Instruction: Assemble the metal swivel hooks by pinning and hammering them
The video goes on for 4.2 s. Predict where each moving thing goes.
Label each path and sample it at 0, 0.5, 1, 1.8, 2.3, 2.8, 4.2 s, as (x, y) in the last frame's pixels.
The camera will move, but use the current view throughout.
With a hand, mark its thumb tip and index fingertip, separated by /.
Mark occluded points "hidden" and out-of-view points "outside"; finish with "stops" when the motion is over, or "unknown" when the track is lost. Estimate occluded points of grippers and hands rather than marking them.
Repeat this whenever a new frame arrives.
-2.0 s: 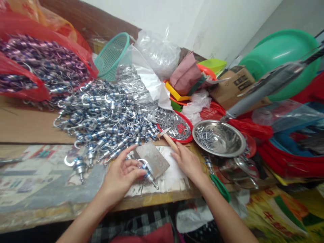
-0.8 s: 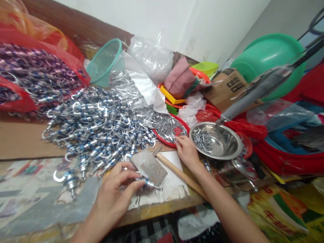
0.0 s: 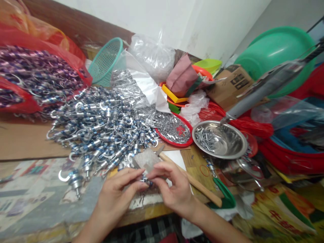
wooden-handled hammer: (189, 178) (189, 178) (189, 178) (189, 178) (189, 178) (189, 178) (181, 172)
silver and blue swivel hook: (146, 180) (148, 183) (150, 188) (147, 183) (147, 182) (143, 180) (146, 183)
left hand: (145, 181)/(149, 173) (145, 179)/(147, 183) (148, 185)/(150, 181) (147, 179)/(137, 159) (145, 179)/(133, 153) (143, 179)/(128, 153) (145, 178)/(129, 152)
right hand: (157, 180)/(152, 171) (162, 191)/(149, 188) (159, 193)/(149, 189) (168, 143)/(164, 142) (168, 141)/(166, 142) (150, 184)/(144, 185) (173, 171)/(171, 162)

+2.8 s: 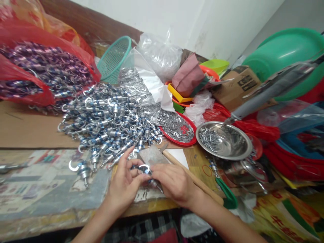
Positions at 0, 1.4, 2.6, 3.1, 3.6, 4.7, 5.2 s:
wooden-handled hammer: (190, 175) (185, 169) hidden hidden hidden (198, 200) (185, 170)
silver and blue swivel hook: (148, 174) (150, 177) (150, 175) (152, 177) stops
left hand: (147, 173)/(134, 148) (150, 172)/(134, 147) (150, 173)/(136, 147) (149, 173)/(136, 148) (149, 173)/(136, 148) (151, 172)/(135, 147) (150, 172)/(147, 167)
right hand: (155, 177)/(149, 178) (176, 167)/(174, 159) (150, 176)/(148, 169) (152, 171)/(152, 173) (153, 167)/(156, 168) (186, 194)/(171, 174) (180, 163)/(175, 157)

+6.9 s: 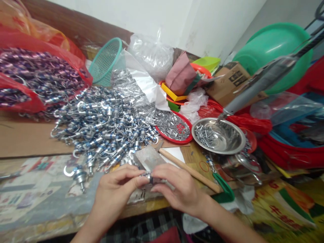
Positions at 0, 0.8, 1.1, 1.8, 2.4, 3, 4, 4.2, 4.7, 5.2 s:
wooden-handled hammer: (186, 169) (186, 169) (186, 169) (186, 169) (186, 169) (188, 160) hidden hidden (187, 176) (187, 176)
silver and blue swivel hook: (150, 179) (149, 180) (148, 176) (148, 175) (145, 174) (148, 176) stops
left hand: (146, 176)/(147, 179) (153, 191)/(150, 172) (152, 179)/(144, 157) (150, 178)/(140, 150) (150, 178)/(140, 152) (150, 178)/(140, 152) (151, 178)/(140, 152) (151, 178)/(140, 152) (150, 176)/(140, 152) (152, 174)/(141, 152)
right hand: (156, 186)/(150, 178) (151, 182)/(152, 178) (179, 137)/(171, 135) (157, 167)/(153, 173) (157, 185)/(146, 182) (186, 169)/(181, 155) (164, 160)/(159, 152) (154, 168)/(150, 161) (212, 145)/(209, 146) (251, 127)/(248, 126)

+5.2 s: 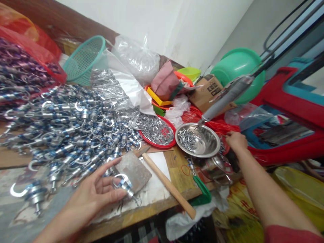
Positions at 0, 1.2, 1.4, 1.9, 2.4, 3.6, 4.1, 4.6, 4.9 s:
wooden-handled hammer: (166, 182) (166, 182) (166, 182) (157, 176) (159, 204) (169, 172) (172, 181) stops
silver and blue swivel hook: (126, 186) (111, 188) (109, 194) (107, 199) (106, 211) hidden hidden hidden hidden
silver and blue swivel hook: (33, 194) (33, 194) (33, 194) (33, 194) (33, 194) hidden (30, 196) (29, 198) (127, 181)
right hand: (225, 133)/(223, 132) (142, 161)/(139, 166) (128, 185)/(125, 189) (151, 164)/(150, 157) (153, 188)/(153, 169) (165, 178)/(163, 164) (154, 138)/(155, 132) (160, 132)/(160, 134) (143, 155)/(141, 151)

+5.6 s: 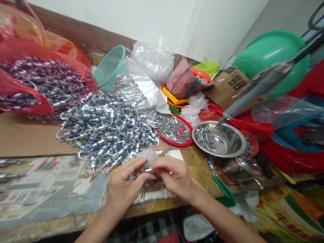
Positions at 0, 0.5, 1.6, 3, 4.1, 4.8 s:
wooden-handled hammer: (189, 179) (189, 179) (189, 179) (189, 179) (183, 184) (187, 172)
silver and blue swivel hook: (144, 173) (149, 174) (152, 184) (145, 177) (148, 179) (152, 174)
left hand: (149, 172)/(148, 161) (152, 173)/(155, 171) (149, 174)/(150, 172) (149, 181)/(142, 155) (150, 180)/(142, 155) (149, 174)/(151, 175)
right hand: (157, 167)/(149, 173) (159, 170)/(153, 169) (163, 186)/(151, 184) (154, 174)/(146, 180) (185, 189)/(173, 171) (175, 141)/(171, 139)

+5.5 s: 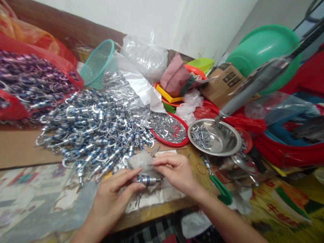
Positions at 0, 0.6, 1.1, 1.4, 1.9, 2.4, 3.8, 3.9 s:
silver and blue swivel hook: (145, 180) (143, 183) (143, 187) (141, 183) (143, 188) stops
left hand: (141, 182)/(144, 171) (142, 184)/(147, 179) (140, 180)/(141, 186) (144, 185)/(138, 166) (146, 184)/(139, 162) stops
right hand: (155, 162)/(152, 162) (148, 181)/(149, 175) (157, 190)/(144, 189) (149, 191)/(145, 188) (167, 134)/(168, 131) (164, 144)/(161, 144) (148, 170)/(145, 173) (153, 171)/(146, 176)

